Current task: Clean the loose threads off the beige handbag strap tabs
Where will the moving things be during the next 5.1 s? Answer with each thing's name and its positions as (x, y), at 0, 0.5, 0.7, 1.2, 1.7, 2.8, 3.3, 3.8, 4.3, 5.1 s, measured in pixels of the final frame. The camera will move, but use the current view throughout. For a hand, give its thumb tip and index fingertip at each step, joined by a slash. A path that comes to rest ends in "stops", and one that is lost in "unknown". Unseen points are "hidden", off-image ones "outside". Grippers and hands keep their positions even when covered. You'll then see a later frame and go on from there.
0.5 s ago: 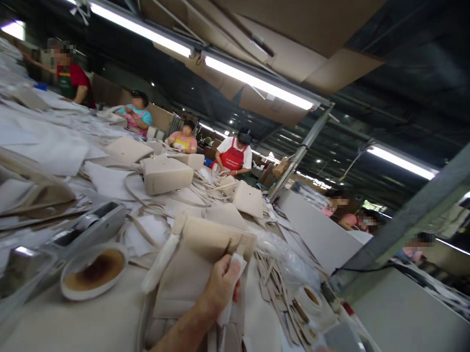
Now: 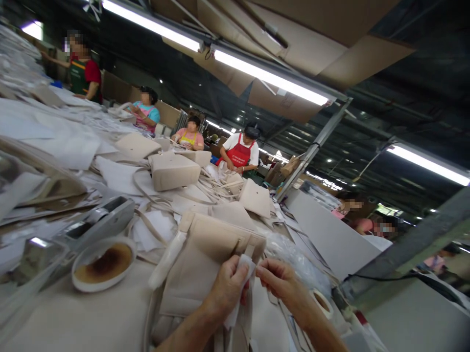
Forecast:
beige handbag with straps: (206, 277) (208, 272) (208, 272) (208, 272) (208, 271) (207, 275) (208, 274) (213, 273) (211, 256) (213, 297)
white tissue wrap: (239, 286) (239, 284) (240, 283) (239, 289) (238, 286) (238, 286) (239, 285) (247, 282) (240, 268) (243, 287)
left hand: (254, 261)/(248, 274) (255, 261)/(249, 273) (250, 255)/(246, 273) (250, 253)/(253, 265) (252, 254)/(253, 255) (241, 256)/(239, 261) (246, 264)/(248, 280) (245, 252)/(242, 263) (242, 266)/(229, 267) (247, 289)/(249, 297)
right hand: (253, 267)/(262, 282) (249, 264)/(259, 282) (249, 265)/(255, 281) (245, 263)/(242, 273) (246, 261)/(246, 265) (249, 251)/(250, 251) (248, 253)/(250, 254) (253, 263)/(250, 247) (247, 257)/(244, 246) (240, 297)/(240, 279)

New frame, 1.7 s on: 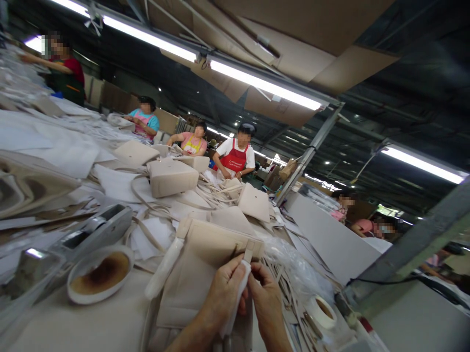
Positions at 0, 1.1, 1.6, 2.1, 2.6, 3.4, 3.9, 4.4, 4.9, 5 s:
beige handbag with straps: (206, 279) (205, 282) (207, 282) (211, 280) (209, 263) (211, 305) stops
white tissue wrap: (236, 293) (237, 293) (237, 292) (245, 289) (239, 274) (241, 294) (241, 296) stops
left hand: (249, 260)/(251, 260) (239, 262)/(237, 268) (245, 270)/(246, 286) (243, 257)/(240, 269) (240, 272)/(228, 274) (245, 296)/(248, 304) (250, 299)/(243, 301) (244, 296)/(236, 302) (247, 299)/(241, 298) (245, 297)/(241, 297)
right hand: (244, 267)/(245, 271) (247, 257)/(248, 257) (246, 259)/(248, 259) (251, 269)/(248, 252) (245, 263)/(242, 251) (238, 304)/(238, 286) (252, 299)/(238, 292) (245, 285)/(235, 275) (242, 308)/(234, 291) (239, 306)/(233, 292)

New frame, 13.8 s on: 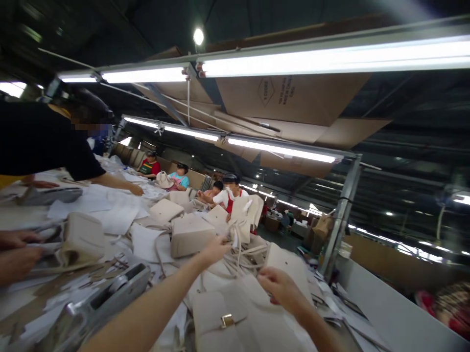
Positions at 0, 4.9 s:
beige handbag with gold clasp: (235, 318) outside
left hand: (234, 244)/(233, 241) (234, 349)/outside

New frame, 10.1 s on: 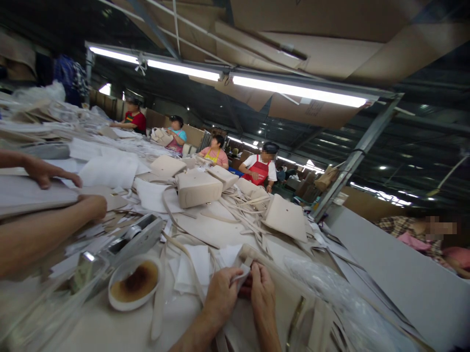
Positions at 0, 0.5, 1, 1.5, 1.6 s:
beige handbag with gold clasp: (279, 305) (279, 316) (275, 316) (278, 308) (277, 303)
white tissue sheet: (239, 274) (240, 286) (239, 291) (241, 280) (240, 281)
left hand: (242, 280)/(248, 277) (249, 271)/(242, 279) (248, 277)/(244, 277) (250, 275)/(242, 284) (249, 272)/(241, 286)
right hand: (251, 263)/(248, 266) (249, 263)/(251, 261) (245, 294)/(247, 271) (232, 298)/(239, 281) (232, 300)/(240, 281)

